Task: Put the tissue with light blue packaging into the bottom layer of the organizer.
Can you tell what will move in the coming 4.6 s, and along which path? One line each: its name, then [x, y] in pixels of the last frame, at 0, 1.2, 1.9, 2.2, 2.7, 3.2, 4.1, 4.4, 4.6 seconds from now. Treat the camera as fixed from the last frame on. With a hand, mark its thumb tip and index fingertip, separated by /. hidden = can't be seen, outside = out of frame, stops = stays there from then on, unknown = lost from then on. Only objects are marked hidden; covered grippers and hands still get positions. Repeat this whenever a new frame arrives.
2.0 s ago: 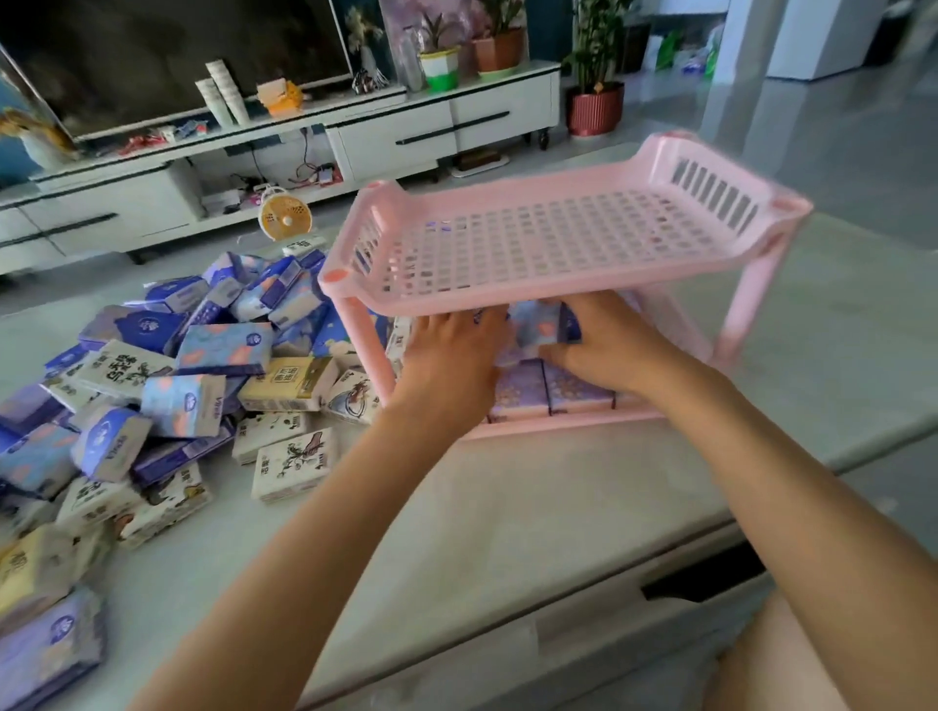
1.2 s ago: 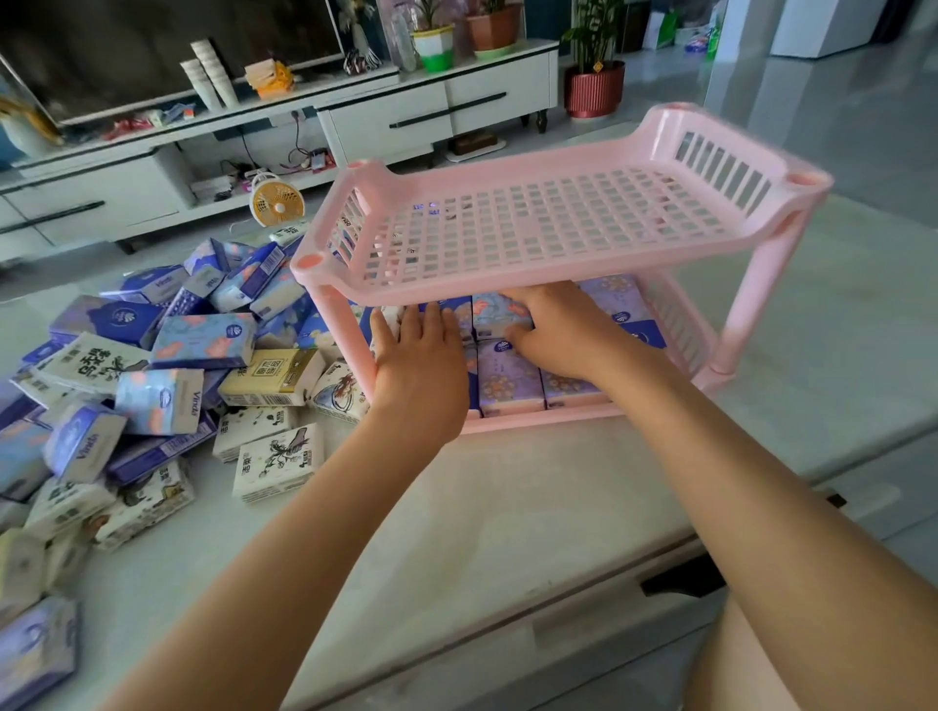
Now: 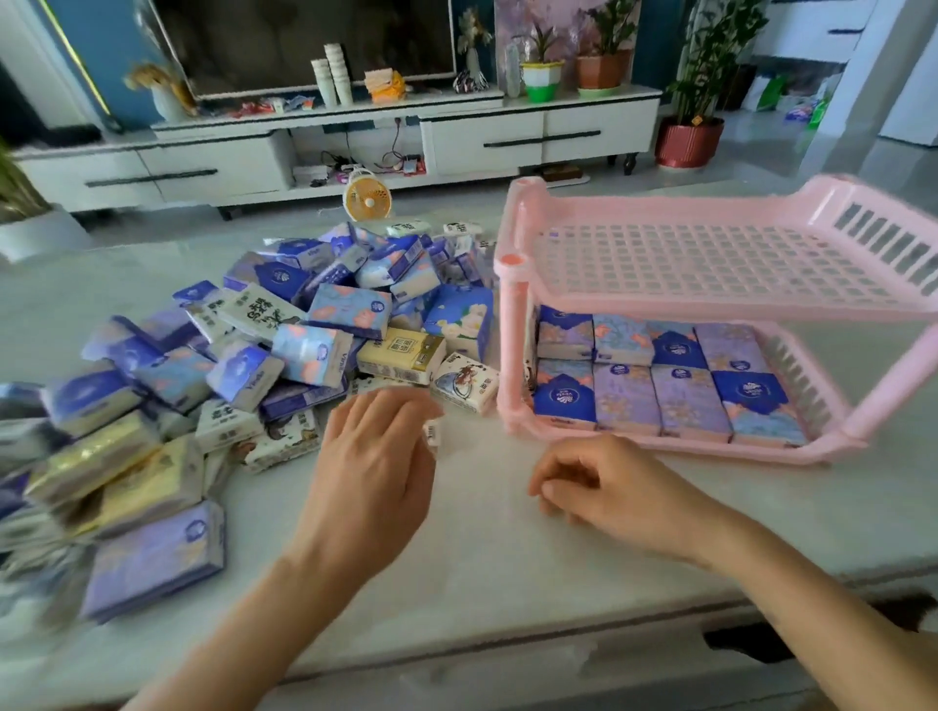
purple and navy tissue pack: [245, 374] [192, 382] [234, 350] [283, 366] [311, 434] [487, 497] [557, 539] [736, 413] [752, 377]
purple and navy tissue pack: [91, 399] [91, 399] [91, 399] [91, 399] [222, 451] [393, 520] [477, 564] [640, 480] [687, 378]
left hand: [420, 430]/[437, 419] [112, 369]/[141, 326] [248, 355]/[215, 320] [144, 323]/[120, 301] [148, 377]/[70, 365] [434, 483]/[357, 513] [520, 647]/[529, 495] [700, 553]/[662, 412] [733, 424]/[675, 317]
right hand: [537, 486]/[523, 498] [246, 388]/[204, 372] [241, 325]/[229, 320] [279, 350]/[280, 319] [311, 417]/[316, 393] [464, 455]/[462, 461] [544, 596]/[511, 464] [734, 479]/[703, 369] [756, 432]/[744, 329]

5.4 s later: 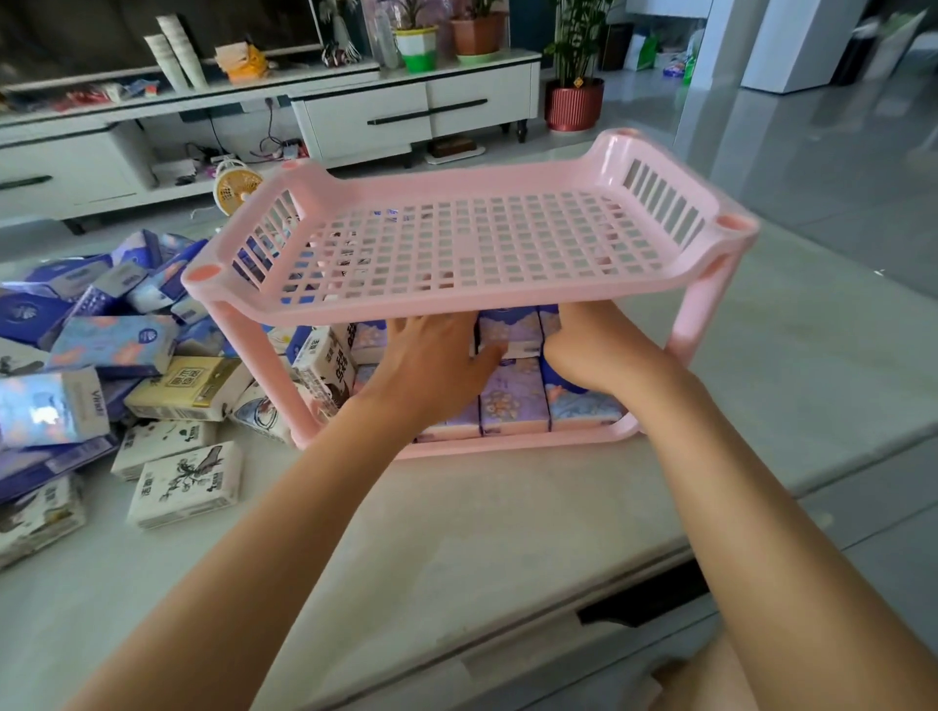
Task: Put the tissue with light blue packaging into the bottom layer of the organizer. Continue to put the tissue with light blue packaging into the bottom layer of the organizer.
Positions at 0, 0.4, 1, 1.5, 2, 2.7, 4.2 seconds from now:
purple and navy tissue pack: [551, 320] [551, 328] [549, 326] [550, 324] [570, 312] stops
light blue floral tissue pack: [113, 344] [113, 344] [113, 344] [113, 344] [113, 344] [113, 344] [21, 461]
left hand: [499, 339]/[486, 282] [494, 351]/[467, 284] [489, 350]/[490, 304] [489, 353]/[489, 301] [423, 442]/[438, 407] outside outside
right hand: [569, 339]/[547, 326] [519, 345]/[514, 282] [530, 344]/[524, 277] [570, 355]/[549, 318] [455, 395]/[431, 411] [80, 518]/[26, 457] [40, 436]/outside

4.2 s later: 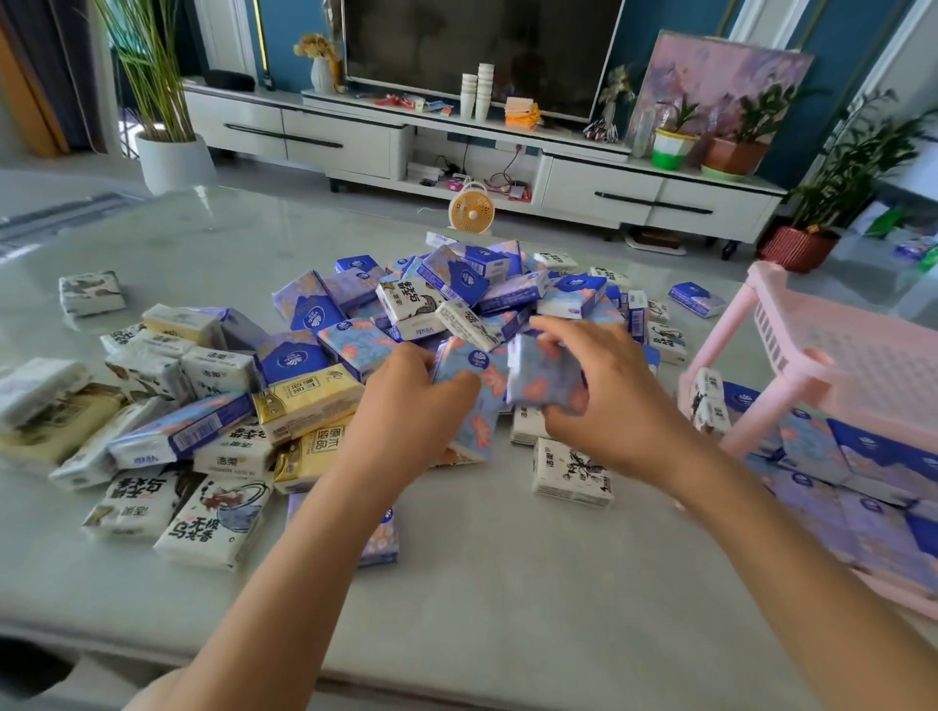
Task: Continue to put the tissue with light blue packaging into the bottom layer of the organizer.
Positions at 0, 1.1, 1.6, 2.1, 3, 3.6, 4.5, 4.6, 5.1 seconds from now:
light blue floral tissue pack: [544, 371] [931, 632] [887, 532] [854, 517] [831, 506] [810, 493] [833, 511] stops
light blue floral tissue pack: [469, 396] [770, 651] [789, 498] [754, 471] [762, 478] stops
left hand: [466, 369]/[452, 374] outside/[818, 597] [773, 555]/[793, 471] [736, 571]/[755, 501] [833, 598]/[815, 525] [838, 611]/[815, 532] [795, 588]/[765, 531] [794, 588]/[765, 534] [664, 527]/[668, 522]
right hand: [544, 396]/[526, 310] [916, 710]/[887, 568] [888, 565]/[882, 474] [845, 534]/[828, 486] [878, 490]/[848, 443] [837, 487]/[817, 437] [825, 528]/[811, 492] [826, 527]/[814, 491] [860, 549]/[828, 563]

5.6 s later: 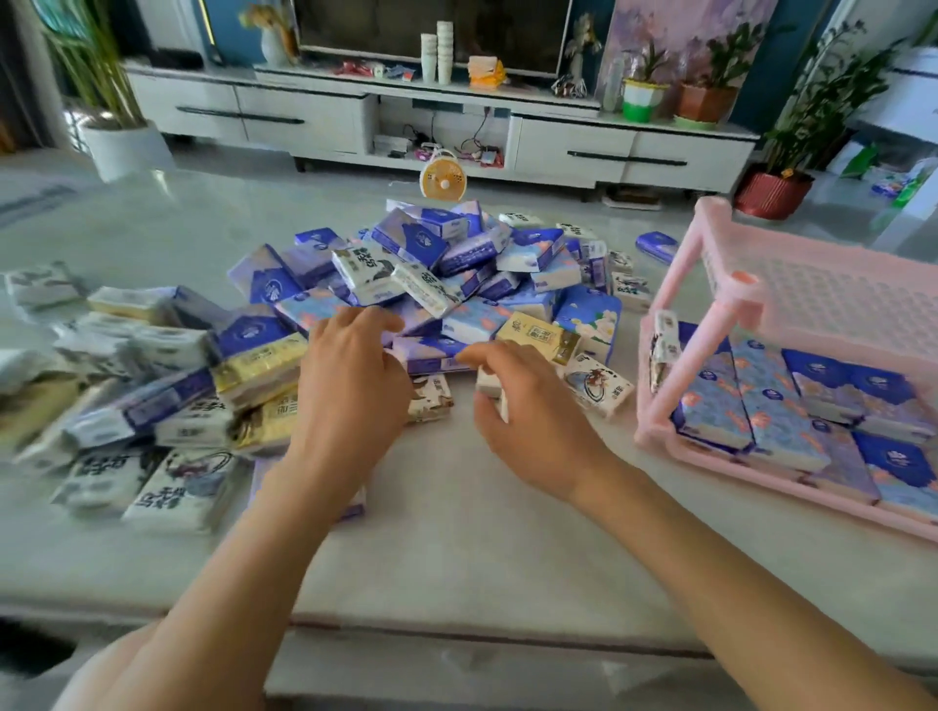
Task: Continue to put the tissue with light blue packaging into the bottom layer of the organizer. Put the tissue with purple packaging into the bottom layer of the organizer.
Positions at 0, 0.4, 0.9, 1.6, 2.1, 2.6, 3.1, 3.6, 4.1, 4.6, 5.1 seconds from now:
purple and navy tissue pack: [434, 353] [418, 360] [340, 306] [175, 332] [358, 369] [778, 516] [862, 437] [842, 436] [831, 435] stops
light blue floral tissue pack: [312, 308] [312, 308] [312, 308] [300, 310] [479, 406] [875, 496] [905, 474] [896, 464] hidden hidden hidden
left hand: [364, 356]/[391, 314] [251, 330]/[289, 299] [264, 298]/[321, 334] [167, 312]/[166, 316] [371, 378]/[348, 297] [821, 616]/[829, 464] [906, 506]/[862, 379] [858, 469]/[795, 408] [838, 441]/[783, 389] [800, 401]/[765, 354] [811, 409]/[766, 365]
right hand: [481, 391]/[456, 355] [423, 375]/[398, 339] [359, 308]/[312, 257] [299, 319]/[317, 289] [462, 434]/[458, 381] [879, 509]/[891, 467] [860, 518]/[928, 495] [893, 545]/[907, 481] [934, 449]/[915, 415] [811, 411]/[828, 372] [809, 413]/[821, 369]

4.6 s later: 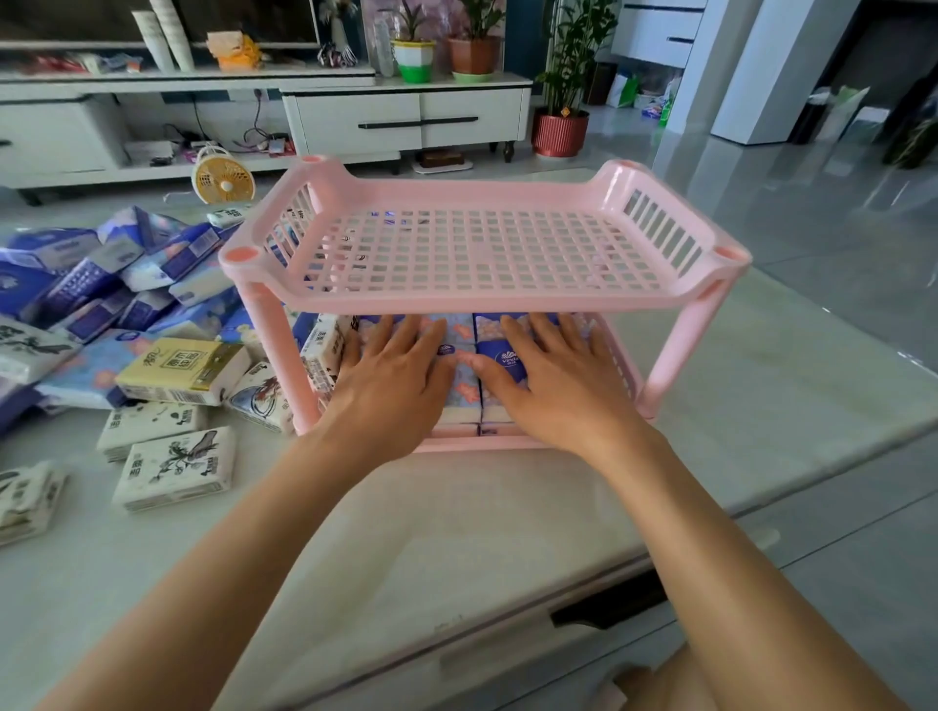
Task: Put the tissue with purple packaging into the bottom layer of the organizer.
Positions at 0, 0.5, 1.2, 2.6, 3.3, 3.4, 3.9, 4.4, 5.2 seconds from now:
lilac floral tissue pack: hidden hidden hidden outside outside outside outside [59, 692] [14, 701]
lilac floral tissue pack: outside outside outside outside outside outside [25, 535] [210, 613] [224, 581]
left hand: [449, 354]/[440, 308] [456, 360]/[448, 318] [324, 522]/[356, 471] outside outside outside outside outside outside/[19, 568]
right hand: [474, 358]/[505, 308] [476, 360]/[497, 308] [372, 492]/[366, 491] outside outside outside outside outside/[115, 560] [165, 631]/[108, 523]

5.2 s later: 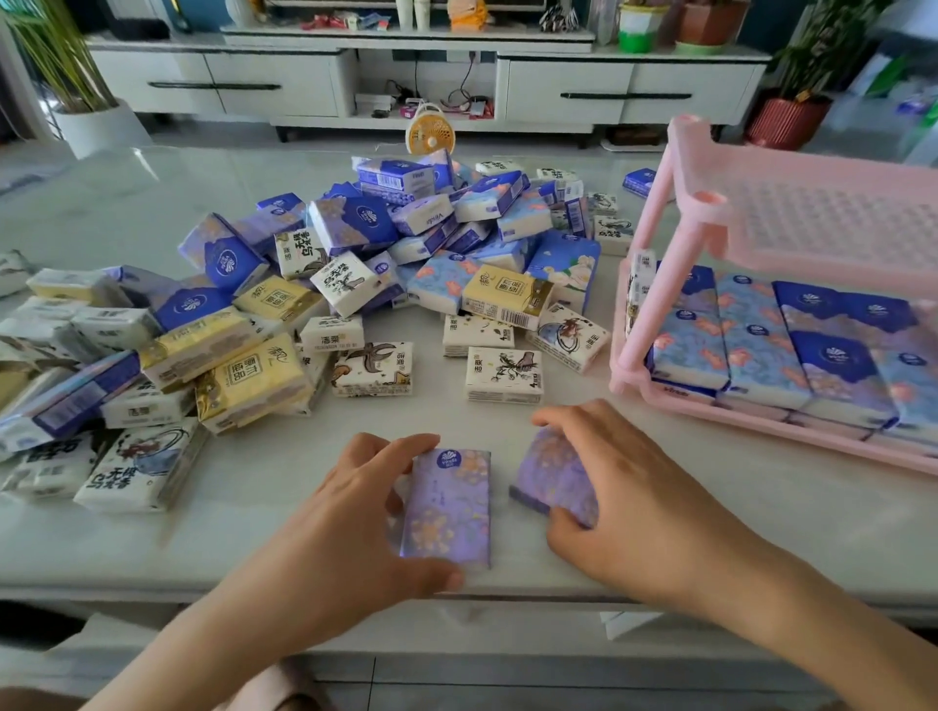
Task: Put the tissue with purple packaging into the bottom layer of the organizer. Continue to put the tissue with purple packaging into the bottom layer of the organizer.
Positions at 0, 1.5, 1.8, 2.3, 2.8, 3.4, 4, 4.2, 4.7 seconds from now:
lilac floral tissue pack: [447, 507] [781, 336] [735, 307] [703, 284] stops
lilac floral tissue pack: [557, 476] [832, 346] [810, 335] [762, 304] [748, 300] [754, 299] [768, 299] stops
left hand: [474, 575]/[450, 414] [779, 379]/[749, 289] [707, 391]/[726, 341] [711, 332]/[706, 276] [687, 359]/[705, 299] [708, 352]/[691, 325] [769, 430]/[744, 384] [779, 435]/[766, 387] [462, 400]/[484, 384]
right hand: [545, 497]/[515, 401] [864, 377]/[822, 321] [828, 359]/[801, 316] [790, 312]/[764, 292] [788, 312]/[748, 285] [801, 343]/[771, 282] [876, 432]/[859, 345] [841, 406]/[851, 332] [580, 427]/[557, 380]

